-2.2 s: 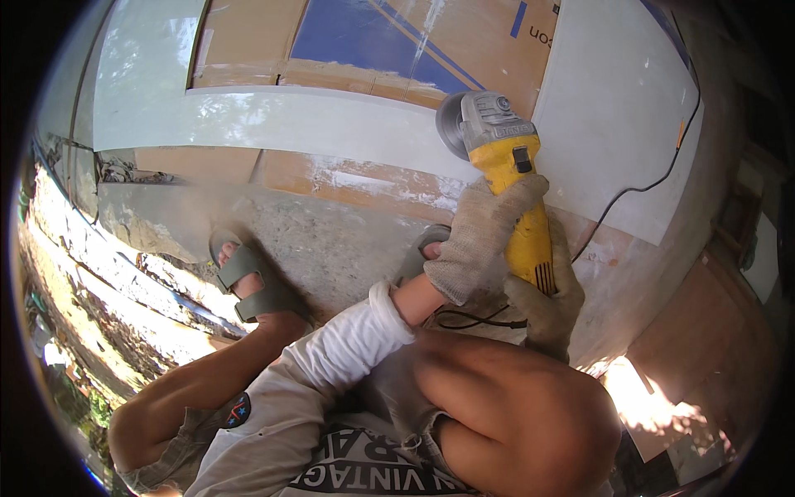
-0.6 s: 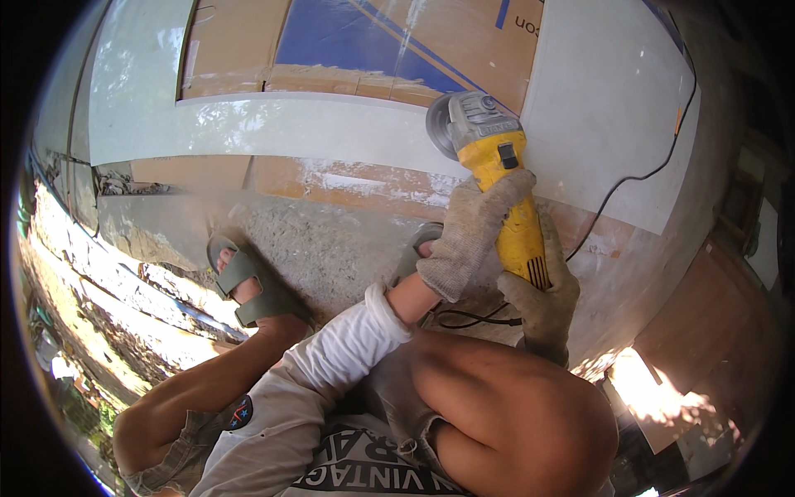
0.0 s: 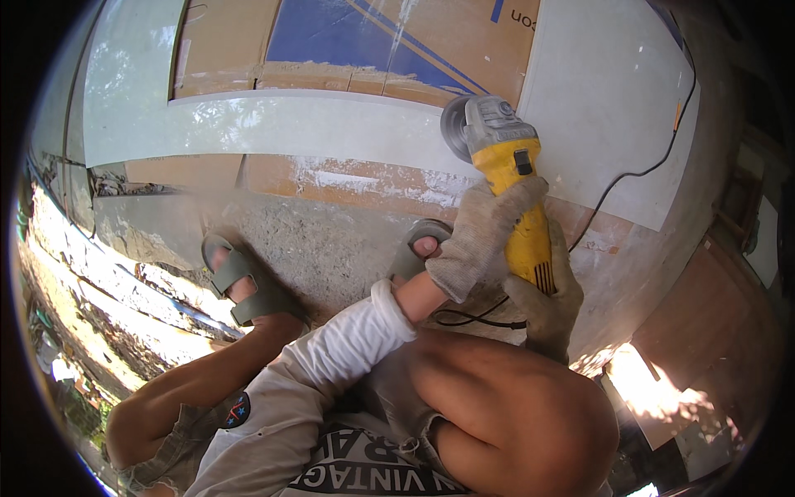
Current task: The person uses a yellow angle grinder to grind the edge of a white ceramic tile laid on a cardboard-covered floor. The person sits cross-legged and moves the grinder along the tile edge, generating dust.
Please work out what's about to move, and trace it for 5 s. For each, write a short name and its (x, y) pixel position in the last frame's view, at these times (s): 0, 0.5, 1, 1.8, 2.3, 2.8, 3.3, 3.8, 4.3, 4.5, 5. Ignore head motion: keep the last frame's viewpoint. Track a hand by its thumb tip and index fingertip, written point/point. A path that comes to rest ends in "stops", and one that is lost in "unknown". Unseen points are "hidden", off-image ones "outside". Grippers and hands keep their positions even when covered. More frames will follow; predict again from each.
yellow angle grinder: (514, 186) (531, 192) (504, 175) (521, 185) (529, 191) (518, 183) (508, 181) (528, 193) (460, 177) (445, 154) (442, 163)
left hand: (537, 180)/(533, 186) (555, 194)/(547, 192) (526, 168)/(522, 175) (542, 179)/(539, 187) (552, 188)/(546, 192) (540, 177)/(536, 181) (529, 172)/(526, 180) (550, 188)/(542, 193) (471, 168)/(464, 154) (452, 136)/(443, 131) (447, 149)/(439, 149)
right hand: (509, 280)/(545, 217) (521, 281)/(555, 227) (505, 271)/(539, 205) (514, 279)/(551, 219) (521, 281)/(555, 228) (514, 277)/(549, 216) (510, 276)/(542, 211) (521, 284)/(556, 227) (434, 285)/(489, 202) (413, 268)/(453, 169) (421, 270)/(464, 184)

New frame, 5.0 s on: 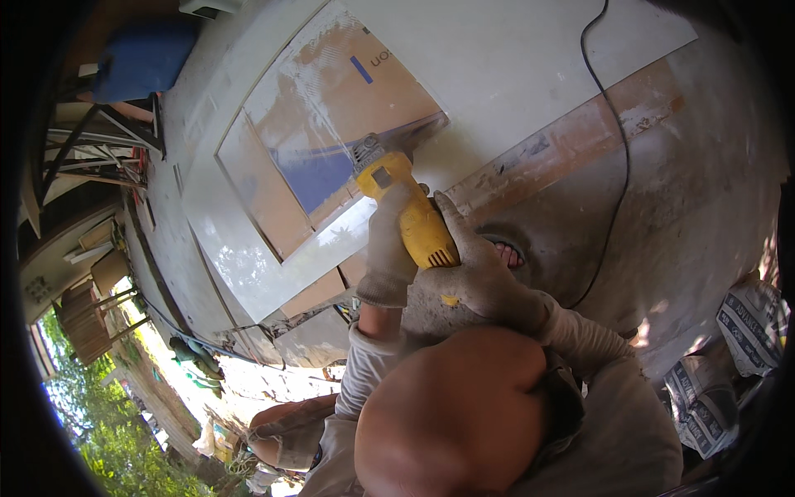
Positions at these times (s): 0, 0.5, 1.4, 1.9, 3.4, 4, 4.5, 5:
yellow angle grinder: (402, 200) (432, 191) (440, 180) stops
left hand: (397, 190)/(414, 188) (431, 180)/(443, 176) (439, 170)/(450, 169) stops
right hand: (421, 275)/(437, 196) (442, 273)/(462, 204) (449, 258)/(469, 191) (448, 257)/(469, 189) (449, 268)/(470, 197) (451, 260)/(473, 190) stops

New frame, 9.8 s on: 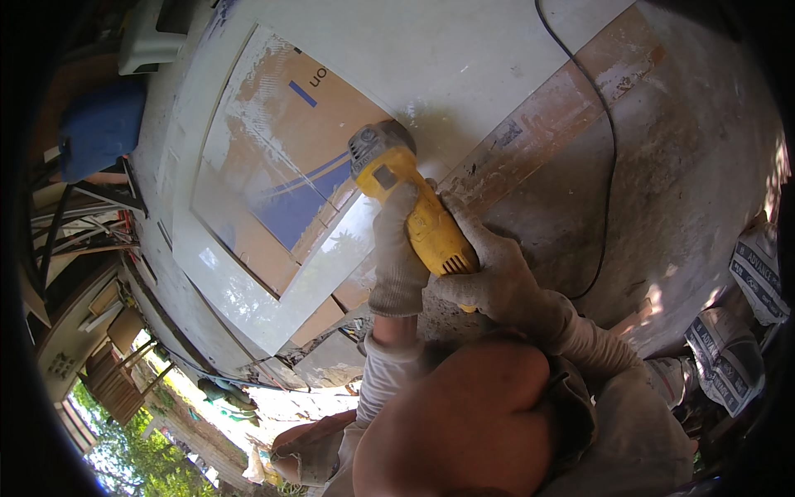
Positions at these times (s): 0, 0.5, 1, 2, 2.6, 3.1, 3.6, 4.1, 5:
yellow angle grinder: (410, 199) (399, 207) (407, 197) (395, 208) (394, 212) (406, 200) (405, 199) (401, 203) (398, 208)
left hand: (404, 189)/(419, 180) (388, 195)/(408, 187) (402, 186)/(415, 179) (389, 196)/(407, 190) (386, 200)/(402, 192) (400, 190)/(417, 182) (402, 189)/(416, 183) (397, 193)/(413, 185) (392, 197)/(411, 191)
right hand: (436, 285)/(446, 199) (425, 292)/(435, 205) (431, 282)/(444, 198) (423, 289)/(431, 210) (422, 297)/(430, 213) (429, 288)/(444, 202) (428, 283)/(442, 204) (424, 286)/(440, 201) (420, 288)/(435, 202)

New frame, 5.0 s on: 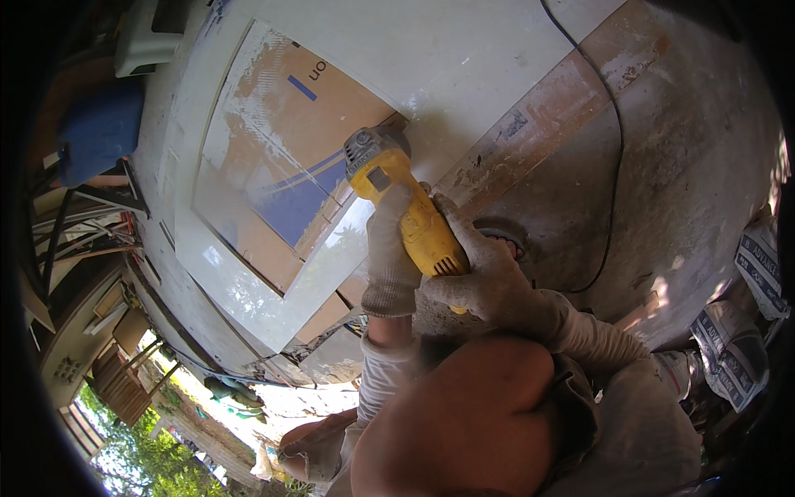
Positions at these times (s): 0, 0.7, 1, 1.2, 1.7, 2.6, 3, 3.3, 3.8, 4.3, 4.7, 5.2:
yellow angle grinder: (402, 201) (399, 205) (396, 208) (395, 209) (391, 214) (376, 228) (399, 206) (405, 203) (394, 216) (388, 227) (377, 239) (468, 158)
left hand: (396, 191)/(415, 184) (390, 195)/(409, 186) (388, 197)/(406, 189) (387, 199)/(404, 190) (384, 205)/(402, 195) (362, 225)/(379, 203) (390, 197)/(410, 187) (400, 193)/(416, 184) (385, 205)/(406, 197) (383, 219)/(401, 207) (365, 232)/(382, 217) (486, 154)/(487, 132)
right hand: (426, 283)/(440, 195) (426, 287)/(435, 204) (423, 289)/(433, 206) (422, 289)/(430, 208) (421, 294)/(426, 213) (416, 307)/(413, 220) (428, 292)/(438, 205) (430, 286)/(443, 197) (423, 295)/(429, 214) (422, 304)/(419, 227) (416, 310)/(409, 232) (504, 253)/(492, 160)

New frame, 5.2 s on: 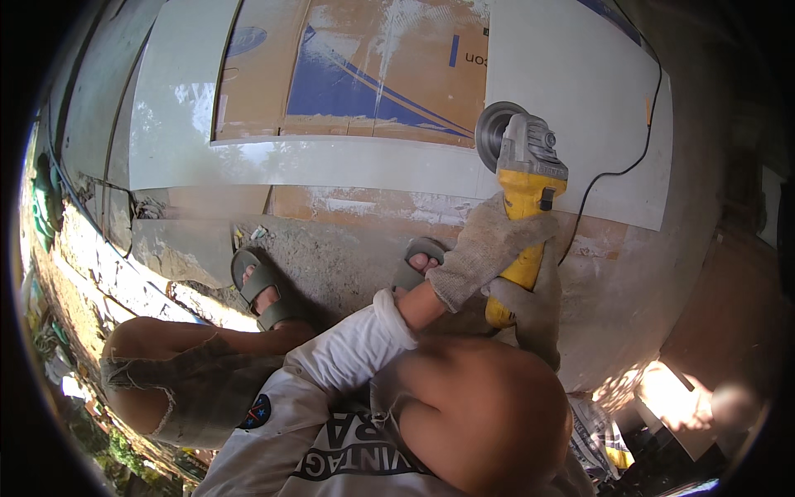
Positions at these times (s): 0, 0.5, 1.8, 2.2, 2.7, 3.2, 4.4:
yellow angle grinder: (524, 211) (545, 243) (496, 212) (490, 208) stops
left hand: (550, 222)/(540, 210) (570, 258)/(563, 244) (513, 204)/(515, 200) (508, 197)/(511, 197) stops
right hand: (493, 276)/(524, 223) (518, 303)/(537, 249) (476, 259)/(511, 197) (473, 252)/(498, 194) (481, 253)/(495, 199) (478, 255)/(507, 194) (469, 252)/(502, 189)

